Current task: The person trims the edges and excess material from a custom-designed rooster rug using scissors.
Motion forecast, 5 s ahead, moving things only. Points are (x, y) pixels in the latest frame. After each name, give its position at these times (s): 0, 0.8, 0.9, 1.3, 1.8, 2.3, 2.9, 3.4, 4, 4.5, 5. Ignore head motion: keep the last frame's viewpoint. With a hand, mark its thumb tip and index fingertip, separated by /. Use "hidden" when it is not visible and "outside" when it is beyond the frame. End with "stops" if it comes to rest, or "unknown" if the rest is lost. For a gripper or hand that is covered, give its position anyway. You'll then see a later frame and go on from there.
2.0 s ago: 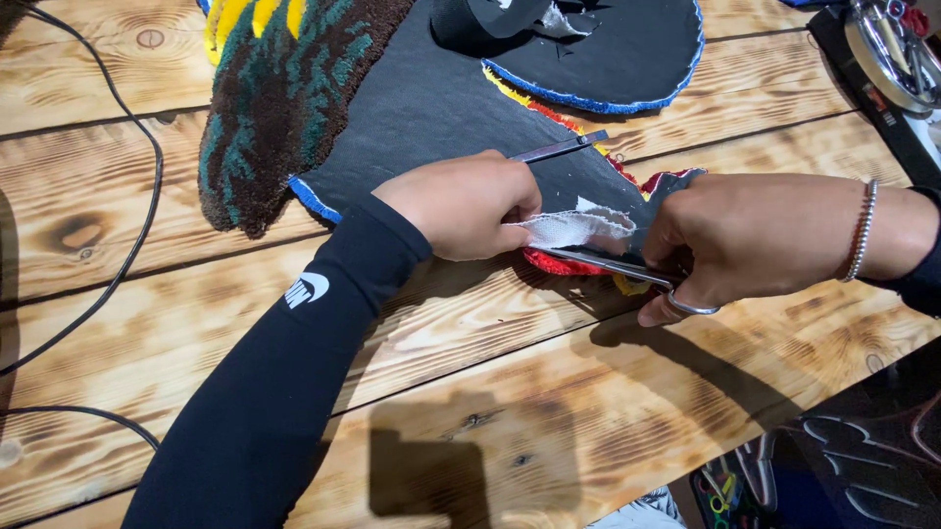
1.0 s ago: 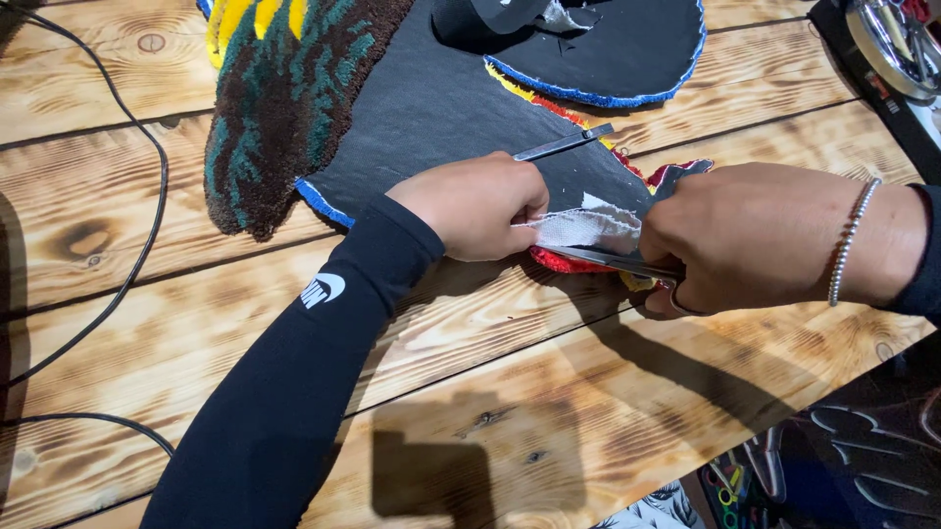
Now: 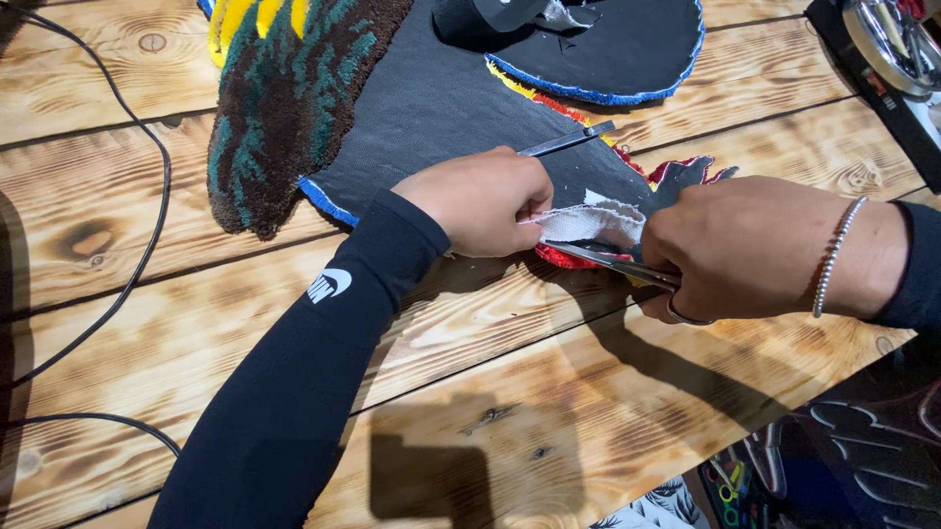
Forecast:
metal scissors: (628, 266) (630, 266) (631, 267) (630, 265) (629, 263) (624, 254) (621, 252) stops
white backing fabric strip: (581, 223) (583, 222) (583, 221) (581, 220) (582, 216) (580, 209) (583, 205) (578, 208) (571, 218) stops
left hand: (535, 233)/(523, 226) (535, 229)/(523, 225) (536, 230)/(524, 224) (535, 230)/(525, 221) (537, 227)/(526, 219) (541, 224)/(528, 211) (544, 219)/(533, 204) (539, 224)/(528, 208) (531, 233)/(521, 216) (529, 232)/(517, 213) (530, 232)/(525, 210)
right hand: (651, 322)/(687, 290) (654, 323)/(691, 296) (654, 322)/(687, 295) (658, 317)/(692, 292) (649, 323)/(694, 292) (665, 302)/(693, 264) (663, 305)/(694, 261) (669, 291)/(681, 258) (644, 308)/(676, 272) (649, 310)/(691, 274) (649, 292)/(679, 264)

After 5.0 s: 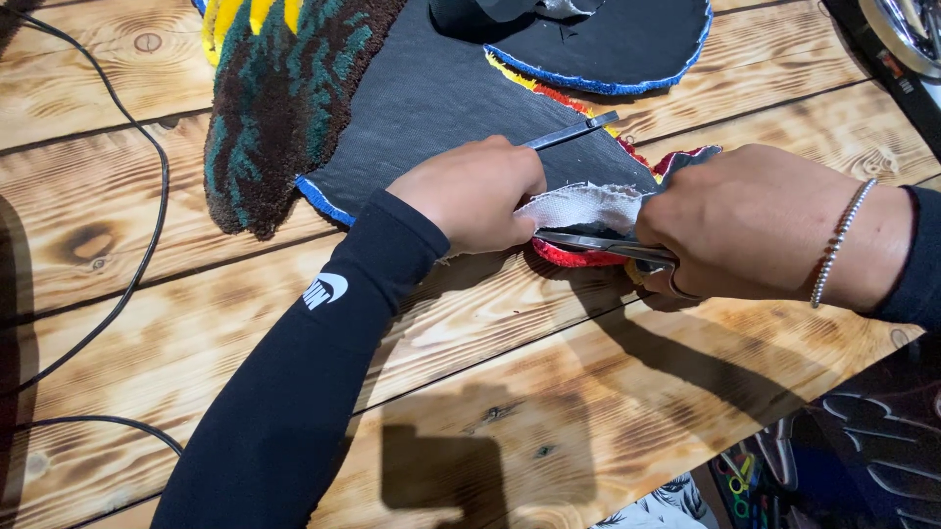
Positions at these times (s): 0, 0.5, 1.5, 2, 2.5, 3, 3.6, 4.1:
metal scissors: (620, 247) (615, 239) (615, 233) (613, 232) (607, 231) (604, 228) stops
white backing fabric strip: (572, 207) (566, 207) (562, 203) (562, 196) (554, 190) (549, 187) stops
left hand: (532, 227)/(527, 204) (529, 233)/(523, 201) (534, 228)/(517, 203) (535, 228)/(517, 207) (537, 224)/(509, 215) (536, 223)/(496, 215) (533, 222)/(501, 212) (531, 224)/(491, 212)
right hand: (655, 287)/(686, 258) (661, 260)/(673, 239) (653, 261)/(664, 232) (648, 257)/(655, 232) (648, 247)/(643, 231) (640, 244)/(634, 228) (645, 244)/(650, 230) (636, 238)/(630, 226)

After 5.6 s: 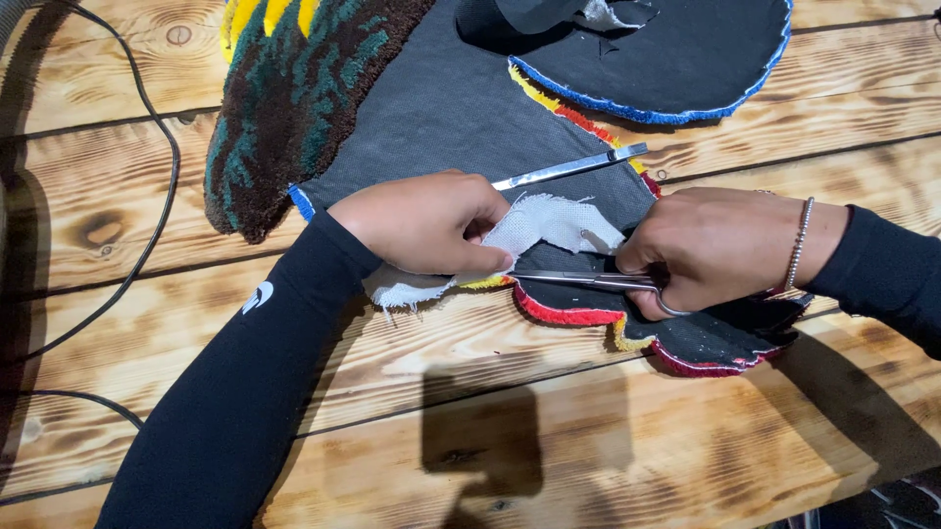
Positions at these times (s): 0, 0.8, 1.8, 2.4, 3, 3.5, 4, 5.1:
right hand: (642, 303)/(656, 290) (634, 308)/(640, 292) (624, 315)/(645, 287) (634, 315)/(664, 285) (621, 313)/(657, 281) (622, 311)/(651, 282) (624, 313)/(660, 278) (640, 297)/(648, 288)

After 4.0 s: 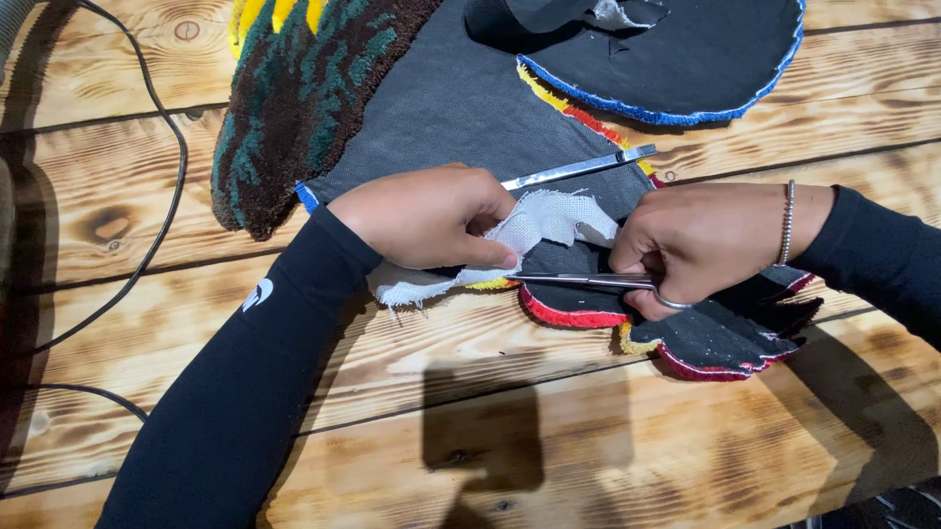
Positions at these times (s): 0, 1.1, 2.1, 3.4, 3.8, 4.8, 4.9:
left hand: (518, 262)/(476, 248) (509, 271)/(466, 247) (496, 267)/(472, 242) stops
right hand: (629, 315)/(665, 280) (645, 299)/(653, 290) (635, 307)/(651, 290) (619, 312)/(648, 279) (626, 316)/(656, 281) (626, 317)/(652, 281) (624, 319)/(646, 284)

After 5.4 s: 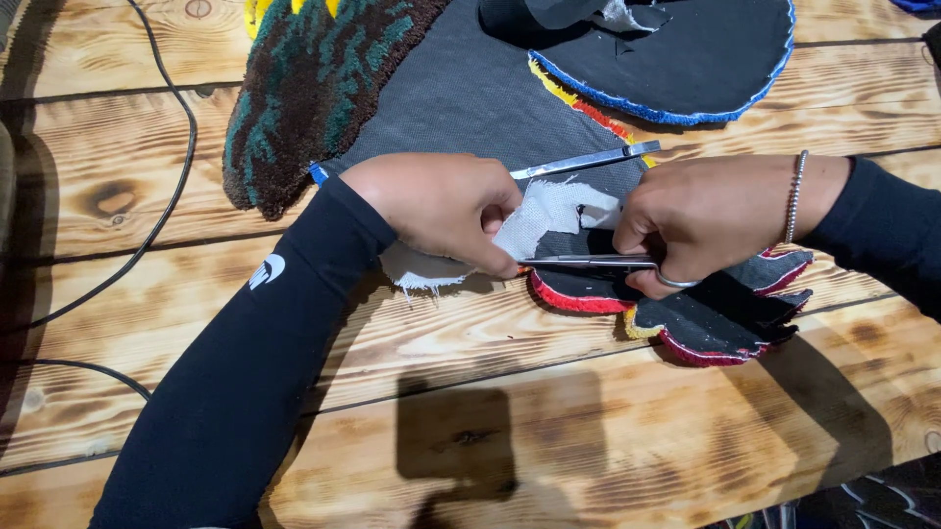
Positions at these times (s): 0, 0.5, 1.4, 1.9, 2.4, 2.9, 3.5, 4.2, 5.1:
metal scissors: (606, 262) (597, 265) (598, 266) (592, 265) stops
left hand: (508, 277)/(473, 241) (491, 257)/(484, 230) (496, 249)/(487, 221) (497, 245)/(495, 215) (498, 246)/(497, 211) (498, 246)/(499, 214) (495, 248)/(495, 218) (498, 246)/(496, 215) (496, 245)/(502, 204)
right hand: (643, 292)/(664, 271) (626, 302)/(645, 269) (627, 309)/(658, 268) (618, 299)/(632, 267) (614, 305)/(645, 270) (611, 297)/(644, 266) (612, 300)/(638, 276) stops

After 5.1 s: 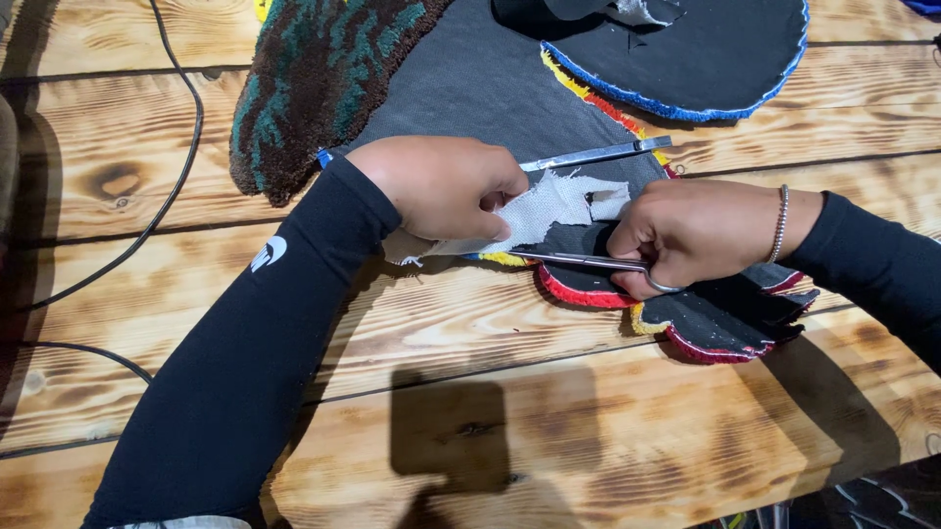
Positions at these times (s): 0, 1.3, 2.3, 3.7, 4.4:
metal scissors: (595, 260) (595, 265) (617, 281) (623, 292) (623, 288)
white backing fabric strip: (537, 210) (535, 208) (565, 260) (544, 277) (549, 281)
left hand: (505, 234)/(512, 193) (507, 232)/(512, 200) (477, 346)/(476, 320) (485, 308)/(498, 288) (502, 304)/(494, 290)
right hand: (625, 290)/(645, 273) (626, 301)/(648, 281) (653, 305)/(666, 289) (669, 313)/(649, 288) (665, 315)/(652, 288)

